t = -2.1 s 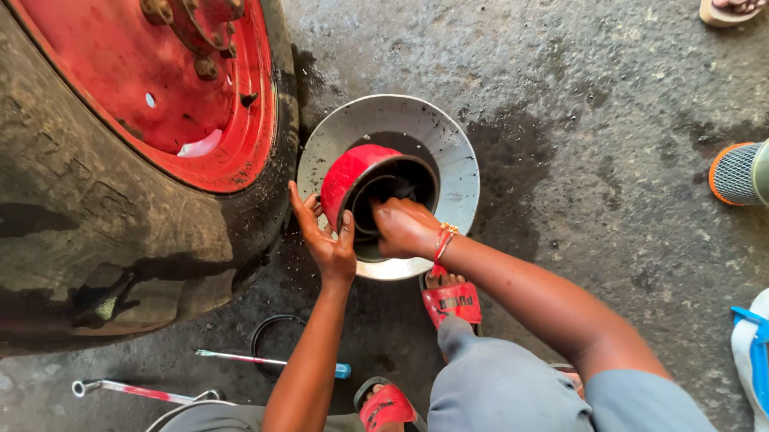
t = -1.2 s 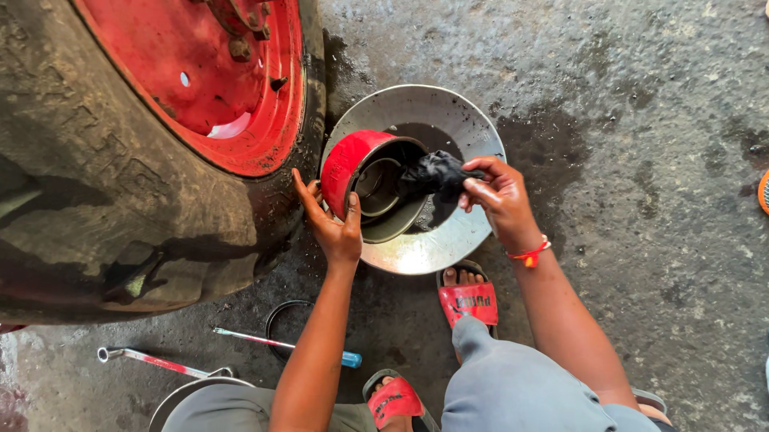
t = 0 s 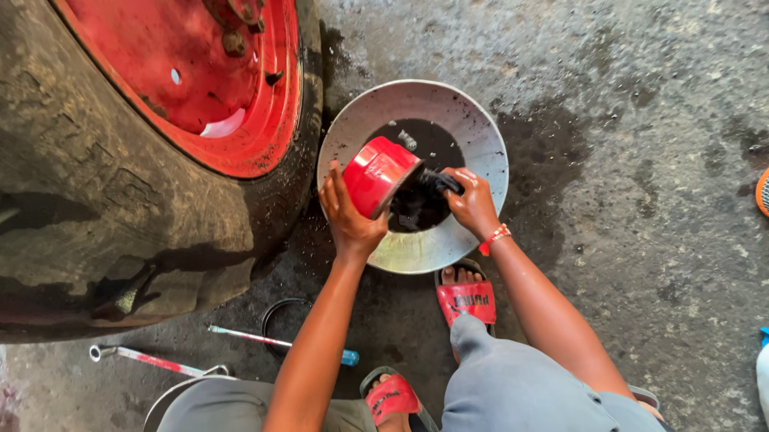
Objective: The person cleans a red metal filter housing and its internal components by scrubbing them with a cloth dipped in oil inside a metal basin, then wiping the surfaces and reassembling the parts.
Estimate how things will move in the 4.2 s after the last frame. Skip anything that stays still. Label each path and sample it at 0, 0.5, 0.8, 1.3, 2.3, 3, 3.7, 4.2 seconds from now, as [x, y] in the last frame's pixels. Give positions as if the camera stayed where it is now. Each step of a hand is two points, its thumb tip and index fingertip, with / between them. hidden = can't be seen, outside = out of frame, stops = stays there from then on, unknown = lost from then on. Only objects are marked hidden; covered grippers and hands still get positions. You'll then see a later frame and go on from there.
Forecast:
red metal filter housing cup: [381, 176] [390, 174] [391, 174] [386, 165] [377, 156] [375, 173] [378, 171] [384, 162]
black oil-soaked cloth: [435, 184] [437, 180] [446, 186] [422, 161] [384, 152] [388, 188] [387, 180] [435, 153]
left hand: [385, 201]/[331, 164] [392, 200]/[362, 155] [407, 209]/[353, 158] [370, 182]/[338, 148] [325, 190]/[352, 151] [339, 163]/[405, 144] [334, 157]/[393, 160] [366, 197]/[381, 183]
right hand: [447, 192]/[446, 177] [427, 213]/[425, 174] [441, 204]/[436, 189] [407, 172]/[413, 165] [392, 158]/[379, 144] [383, 203]/[376, 173] [397, 173]/[390, 163] [442, 141]/[444, 143]

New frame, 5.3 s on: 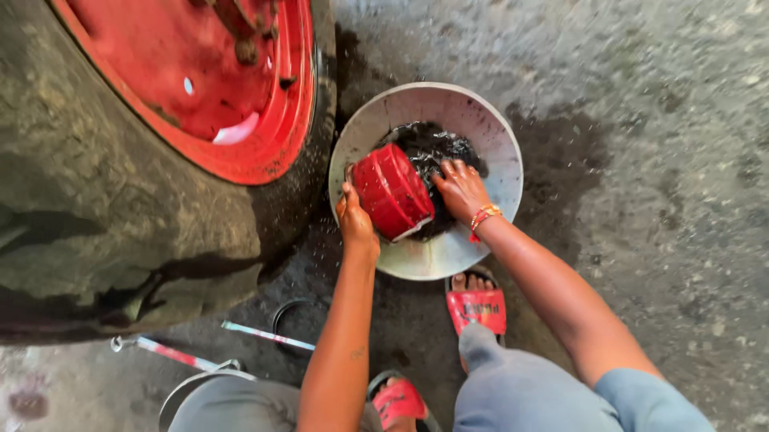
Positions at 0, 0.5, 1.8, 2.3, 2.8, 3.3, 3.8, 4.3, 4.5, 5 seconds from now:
red metal filter housing cup: [390, 192] [381, 185] [411, 214] [410, 190] [393, 191] [378, 202] [370, 190] [379, 196] stops
black oil-soaked cloth: [449, 166] [398, 181] [431, 187] [392, 173] [444, 191] [449, 173] [416, 189] [413, 189] [428, 192] [421, 183]
left hand: [343, 180]/[361, 169] [346, 165]/[371, 167] [385, 208]/[383, 229] [360, 186]/[373, 180] [340, 207]/[357, 189] [317, 211]/[335, 199] [322, 199]/[338, 188] [329, 201]/[348, 189] [322, 206]/[343, 192] [321, 200]/[340, 188]
right hand: [446, 186]/[438, 176] [405, 213]/[402, 181] [428, 152]/[420, 166] [382, 234]/[382, 200] [454, 177]/[444, 162] [446, 198]/[438, 179] [428, 220]/[412, 188] [417, 214]/[408, 192] [424, 203]/[416, 182] [413, 208]/[407, 187]

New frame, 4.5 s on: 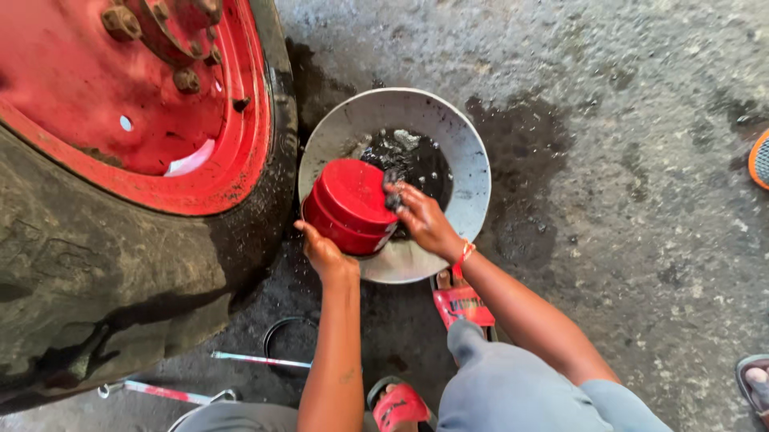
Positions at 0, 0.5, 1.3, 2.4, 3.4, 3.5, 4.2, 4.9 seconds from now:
red metal filter housing cup: [351, 206] [346, 205] [357, 217] [364, 207] [360, 210] [356, 211] [371, 214] [360, 214]
black oil-soaked cloth: [394, 191] [387, 182] [412, 165] [341, 207] [345, 211] [347, 204] [336, 233] [339, 219]
left hand: [291, 218]/[314, 201] [289, 212]/[310, 197] [304, 217]/[328, 223] [331, 196]/[352, 223] [318, 204]/[355, 220] [315, 209]/[355, 216] [333, 204]/[370, 211] [326, 209]/[358, 225]
right hand: [392, 203]/[382, 182] [382, 209]/[374, 188] [407, 205]/[394, 170] [361, 215]/[350, 201] [349, 243]/[332, 198] [355, 235]/[334, 188] [350, 246]/[318, 225] [330, 225]/[331, 211]

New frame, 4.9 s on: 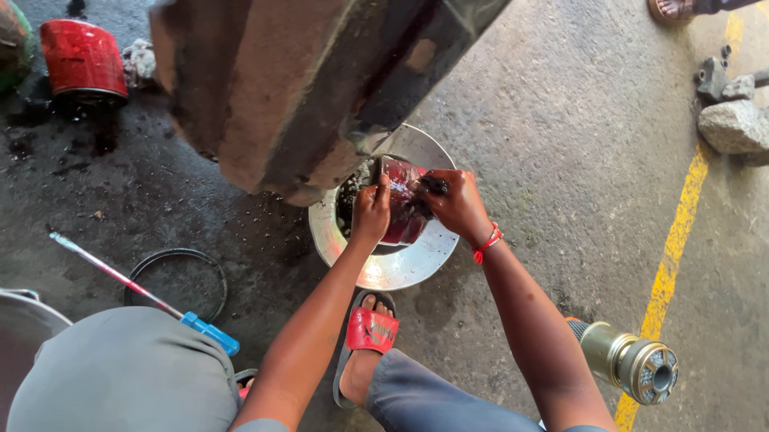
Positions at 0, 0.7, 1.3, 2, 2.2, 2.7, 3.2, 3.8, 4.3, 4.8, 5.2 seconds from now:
red metal filter housing cup: [402, 200] [369, 199] [384, 190] [356, 186] [360, 198] [342, 195] [379, 188] [399, 209] [406, 191] [416, 192] [378, 193]
black oil-soaked cloth: [430, 192] [434, 183] [417, 192] [402, 200] [401, 214] [375, 240] [416, 188] [431, 186] [433, 216] [430, 247] [422, 232]
left hand: [385, 177]/[383, 207] [324, 174]/[337, 205] [322, 164]/[356, 167] [298, 183]/[330, 170] [307, 187]/[333, 170] [336, 130]/[361, 133] [352, 152]/[366, 165] [378, 172]/[386, 197] [426, 174]/[413, 196] [395, 191]/[368, 171] [346, 197]/[338, 180]
right hand: [420, 190]/[424, 183] [429, 189]/[429, 173] [370, 227]/[380, 201] [375, 225]/[388, 199] [376, 228]/[385, 206] [384, 241]/[379, 222] [414, 200]/[414, 189] [429, 187]/[432, 186] [404, 222]/[450, 178] [444, 221]/[428, 208] [379, 225]/[385, 204]

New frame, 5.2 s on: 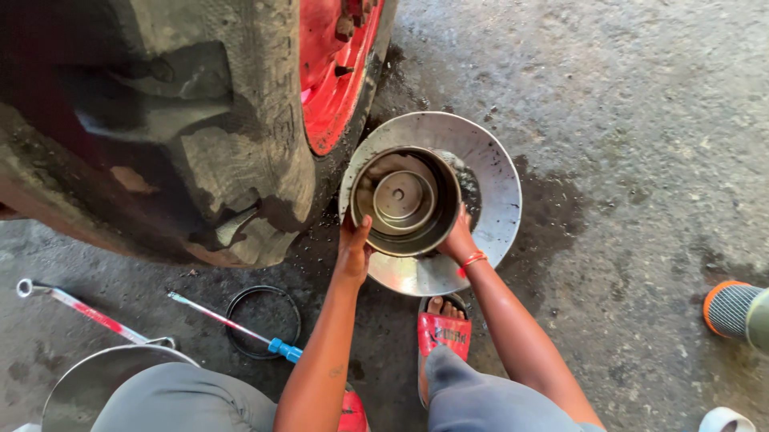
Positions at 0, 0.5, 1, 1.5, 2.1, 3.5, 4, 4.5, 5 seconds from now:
red metal filter housing cup: [405, 202] [410, 214] [403, 206] [414, 206] [424, 216] [412, 172] [423, 164] [409, 161] [404, 166]
black oil-soaked cloth: [469, 226] [467, 206] [460, 210] [450, 218] [398, 199] [453, 197] [444, 199] [431, 209] [412, 210]
left hand: [368, 218]/[365, 198] [370, 229]/[366, 205] [369, 220]/[356, 200] [385, 220]/[377, 202] [393, 223]/[401, 208] [422, 218]/[370, 160] [432, 224]/[369, 160] [420, 216]/[359, 155] [411, 200]/[361, 153]
right hand: [426, 226]/[429, 202] [426, 225]/[431, 198] [434, 219]/[434, 209] [441, 230]/[434, 211] [395, 204]/[383, 189] [424, 223]/[429, 195] [421, 237]/[420, 203] [437, 222]/[435, 202] [416, 230]/[400, 209]

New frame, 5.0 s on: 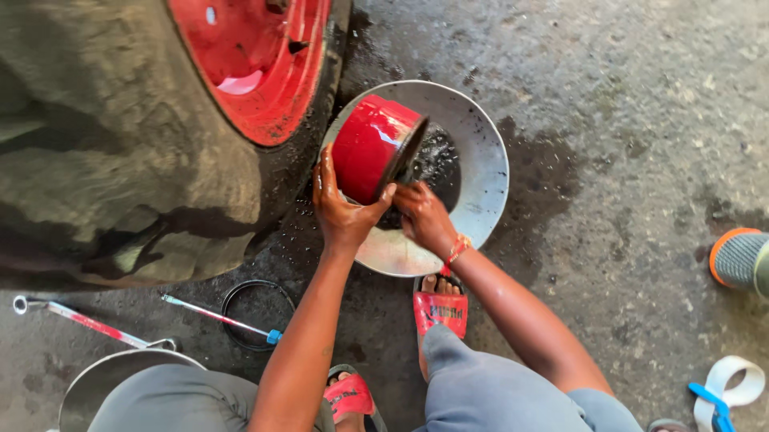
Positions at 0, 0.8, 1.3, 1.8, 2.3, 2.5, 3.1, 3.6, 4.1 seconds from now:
red metal filter housing cup: [377, 149] [402, 162] [399, 176] [385, 179] [407, 195] [418, 201] [423, 194] [361, 186] [362, 170]
black oil-soaked cloth: [402, 192] [459, 178] [459, 193] [458, 210] [381, 189] [372, 183] [384, 173] [426, 170] [425, 196]
left hand: [391, 185]/[328, 141] [368, 174]/[346, 151] [345, 186]/[365, 183] [330, 186]/[356, 183] [355, 194]/[392, 195] [364, 197]/[398, 199] [371, 192]/[397, 191] [373, 205]/[318, 174] [392, 217]/[333, 173]
right hand: [409, 212]/[389, 192] [426, 211]/[423, 181] [417, 199]/[425, 187] [470, 193]/[458, 187] [387, 198]/[369, 176] [380, 194]/[367, 174] [371, 169]/[391, 174] [402, 157]/[419, 162] [415, 155]/[403, 164]

